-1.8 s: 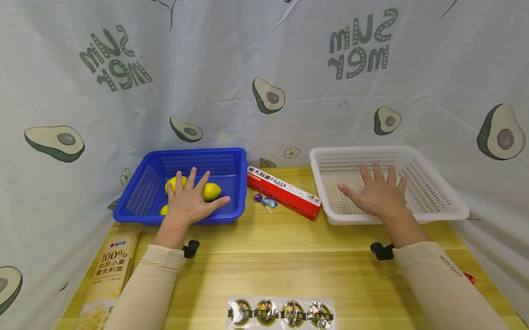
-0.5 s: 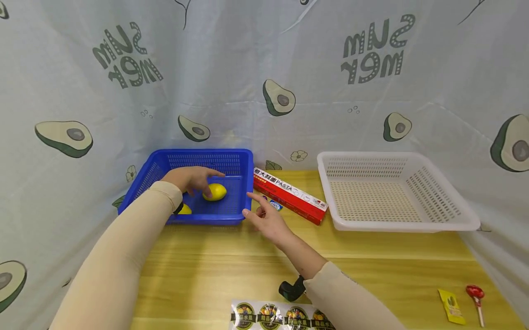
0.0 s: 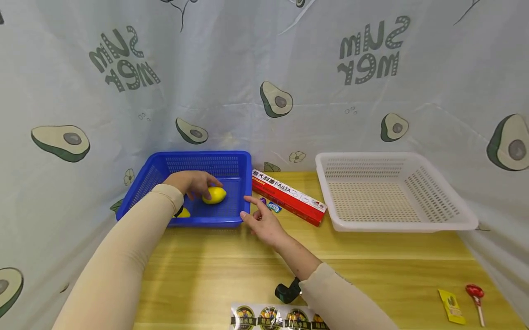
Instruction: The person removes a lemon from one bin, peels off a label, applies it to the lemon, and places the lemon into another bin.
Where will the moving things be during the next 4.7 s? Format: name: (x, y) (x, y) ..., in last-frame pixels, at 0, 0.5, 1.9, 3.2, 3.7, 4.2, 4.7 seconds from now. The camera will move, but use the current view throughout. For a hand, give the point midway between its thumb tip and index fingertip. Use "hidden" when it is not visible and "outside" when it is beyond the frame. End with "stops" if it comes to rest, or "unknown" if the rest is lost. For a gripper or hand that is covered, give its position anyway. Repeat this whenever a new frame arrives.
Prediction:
yellow lemon: (215, 195) (215, 190) (255, 260) (282, 262) stops
round black and gold sticker: (319, 323) (319, 323) (319, 323) (321, 319) (320, 318) (316, 266) (288, 238)
left hand: (225, 193) (226, 189) (270, 261) (278, 279) (267, 310) (270, 309) (289, 243)
right hand: (251, 206) (251, 206) (298, 237) (328, 323) (327, 312) (331, 263) (305, 241)

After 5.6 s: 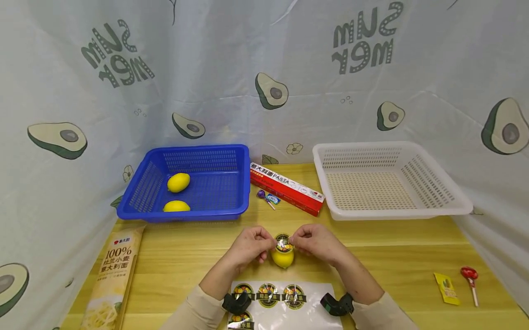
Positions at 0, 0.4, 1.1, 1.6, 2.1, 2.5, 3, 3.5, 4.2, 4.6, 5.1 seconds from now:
yellow lemon: (283, 253) (283, 253) (280, 248) (288, 236) (285, 236) (282, 234) (269, 237) (269, 240) (281, 244) (289, 241) (289, 231)
round black and gold sticker: (283, 243) (281, 245) (280, 242) (289, 236) (285, 238) (282, 236) (264, 239) (268, 244) (279, 244) (288, 238) (285, 229)
left hand: (284, 247) (283, 249) (286, 240) (294, 233) (294, 234) (288, 231) (289, 231) (281, 227) (287, 230) (295, 237) (289, 227)
right hand: (301, 245) (299, 248) (297, 243) (290, 228) (292, 228) (294, 224) (283, 231) (282, 233) (289, 235) (299, 230) (293, 225)

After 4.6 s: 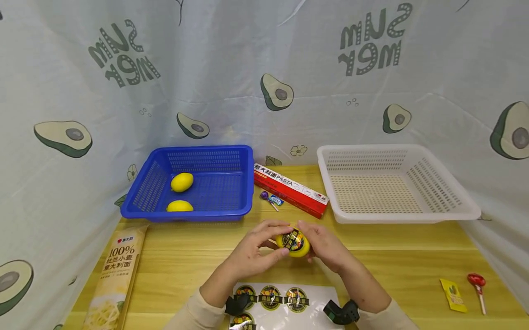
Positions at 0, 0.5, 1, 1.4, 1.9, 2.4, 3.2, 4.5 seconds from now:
yellow lemon: (293, 243) (293, 233) (297, 236) (296, 237) (287, 245) (285, 248) (289, 247) (325, 198)
round black and gold sticker: (293, 240) (290, 230) (295, 237) (296, 239) (287, 248) (285, 249) (289, 248) (328, 201)
left hand: (299, 239) (293, 229) (301, 234) (301, 236) (294, 237) (293, 239) (303, 244) (339, 201)
right hand: (303, 232) (297, 227) (302, 228) (309, 227) (302, 233) (300, 233) (359, 226) (411, 211)

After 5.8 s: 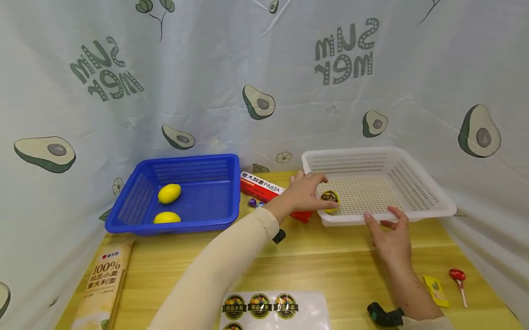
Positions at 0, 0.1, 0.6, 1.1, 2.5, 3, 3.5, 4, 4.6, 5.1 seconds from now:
yellow lemon: (167, 219) (167, 219) (167, 219) (167, 219) (167, 194) (203, 244) (252, 261) (266, 258) stops
left hand: (343, 195) (339, 197) (270, 211) (184, 209) (182, 195) (216, 245) (266, 261) (278, 255) (278, 255) (279, 259)
right hand: (392, 211) (393, 212) (312, 227) (240, 208) (235, 205) (255, 216) (290, 282) (291, 305) (291, 306) (293, 300)

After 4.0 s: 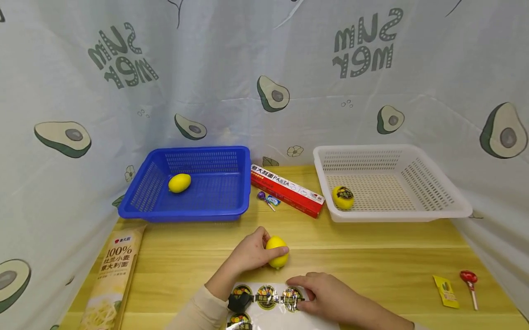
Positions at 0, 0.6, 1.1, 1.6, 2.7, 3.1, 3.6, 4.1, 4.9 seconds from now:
round black and gold sticker: (292, 298) (291, 300) (292, 300) (293, 300) (282, 233) (282, 239) (281, 238) (281, 241) (281, 243)
left hand: (289, 249) (289, 249) (289, 253) (285, 259) (288, 248) (286, 251) (284, 241) stops
right hand: (301, 299) (301, 300) (303, 294) (306, 294) (301, 242) (295, 233) (298, 237) (299, 243) (299, 247)

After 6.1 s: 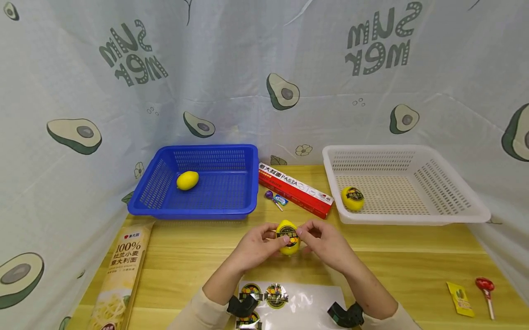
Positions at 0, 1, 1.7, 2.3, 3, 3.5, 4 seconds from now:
yellow lemon: (288, 237) (294, 237) (278, 237) (278, 239) (288, 246) (299, 235) (300, 236)
round black and gold sticker: (288, 237) (294, 239) (275, 241) (274, 243) (287, 245) (301, 234) (299, 236)
left hand: (296, 236) (300, 236) (295, 231) (284, 229) (294, 228) (307, 241) (308, 243)
right hand: (307, 235) (306, 226) (291, 233) (289, 235) (296, 237) (303, 229) (308, 227)

